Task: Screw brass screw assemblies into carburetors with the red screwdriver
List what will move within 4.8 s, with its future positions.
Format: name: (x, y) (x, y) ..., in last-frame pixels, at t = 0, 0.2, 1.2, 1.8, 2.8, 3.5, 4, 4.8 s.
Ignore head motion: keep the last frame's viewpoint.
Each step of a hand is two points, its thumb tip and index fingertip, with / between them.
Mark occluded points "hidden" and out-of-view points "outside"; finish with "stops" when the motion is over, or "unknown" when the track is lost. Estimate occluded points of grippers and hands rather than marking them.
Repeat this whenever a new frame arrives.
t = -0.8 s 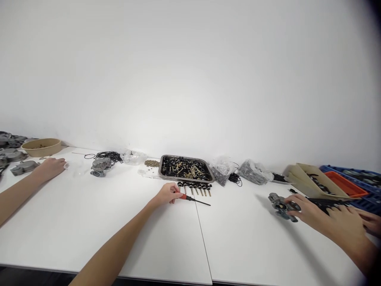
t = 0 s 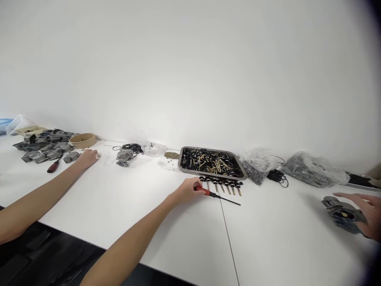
red screwdriver: (210, 193) (211, 193) (243, 202) stops
gray metal carburetor: (125, 157) (125, 157) (134, 148) (138, 167) (222, 220) (223, 230) stops
brass shaft assembly with black lever: (202, 180) (202, 180) (202, 180) (202, 180) (202, 180) (202, 180) (202, 178) (178, 200)
left hand: (204, 192)/(201, 189) (202, 193)/(201, 191) (143, 151)/(137, 145) (150, 165)/(141, 162) (228, 224)/(222, 208) (200, 196)/(214, 194) (208, 181)/(205, 178) (187, 199)/(179, 202)

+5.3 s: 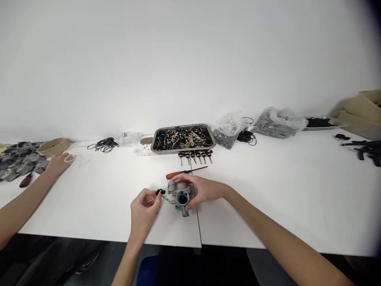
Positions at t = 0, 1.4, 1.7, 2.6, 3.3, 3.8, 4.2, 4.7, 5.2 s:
red screwdriver: (179, 173) (179, 173) (179, 173) (179, 173) (166, 165) (109, 148) (108, 156) (111, 156) (114, 154)
brass shaft assembly with black lever: (163, 194) (172, 200) stops
left hand: (163, 193)/(157, 197) (171, 202)/(168, 202) (169, 204)/(168, 204) (160, 195)/(159, 191) (168, 165)/(169, 167) (114, 145)/(114, 148) (111, 154)/(111, 155) (115, 153)/(115, 155) (117, 153)/(117, 154)
right hand: (188, 213)/(171, 181) (189, 213)/(173, 180) (189, 212)/(173, 181) (191, 194)/(179, 176) (216, 146)/(211, 154) (211, 150)/(209, 158) (212, 150)/(210, 157) (210, 150)/(208, 157) (194, 120)/(191, 126)

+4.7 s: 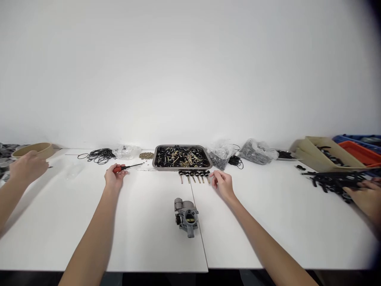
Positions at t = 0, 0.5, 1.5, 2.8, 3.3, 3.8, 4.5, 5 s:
right hand: (213, 171)/(210, 178) (201, 144)/(198, 148) (189, 161)/(187, 164) (192, 161)/(187, 156) (189, 161)/(188, 156) (192, 158)/(194, 155) (193, 150)/(194, 149) (188, 150)/(188, 150)

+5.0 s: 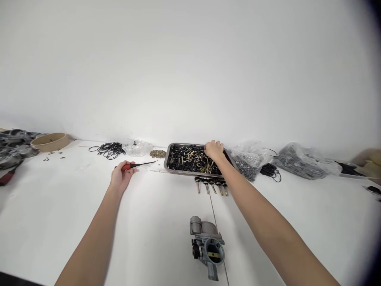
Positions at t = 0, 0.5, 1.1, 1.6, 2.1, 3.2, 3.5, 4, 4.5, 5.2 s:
red screwdriver: (130, 166) (130, 166) (132, 167) (133, 167) (134, 168) (133, 167) (132, 167) (132, 167) (135, 164) (176, 181)
round brass disc: hidden (208, 145) (209, 212) (214, 222) (217, 252) stops
left hand: (128, 162)/(128, 164) (128, 162)/(128, 165) (128, 163)/(129, 166) (130, 163)/(130, 166) (131, 163)/(130, 165) (130, 163)/(130, 165) (129, 162)/(129, 165) (129, 162)/(129, 164) (132, 158)/(131, 160) (174, 171)/(177, 177)
right hand: (207, 150)/(207, 150) (209, 145)/(210, 145) (211, 217)/(205, 213) (220, 225)/(213, 220) (223, 247)/(213, 248) (214, 247)/(203, 239) (211, 234)/(203, 232) (207, 231)/(202, 231) (209, 206)/(202, 207) (206, 207)/(204, 198)

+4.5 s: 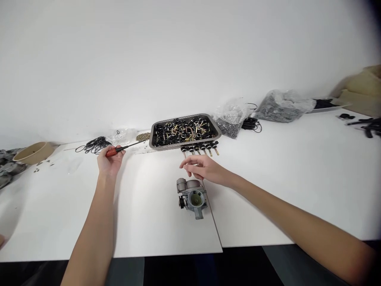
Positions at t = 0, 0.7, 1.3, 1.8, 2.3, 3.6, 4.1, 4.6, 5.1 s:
red screwdriver: (116, 151) (155, 155) (156, 155) (157, 154) (187, 123) (175, 149) (192, 154) stops
left hand: (111, 147)/(111, 149) (152, 147)/(156, 151) (153, 147)/(156, 152) (157, 144)/(158, 149) (195, 124)/(191, 125) (134, 121)/(178, 141) (204, 153)/(206, 157) (207, 154)/(207, 159) (219, 136)/(214, 139)
right hand: (185, 167)/(181, 170) (187, 170)/(186, 163) (187, 166)/(188, 167) (187, 167)/(190, 169) (187, 169)/(189, 168) (196, 218)/(181, 205) stops

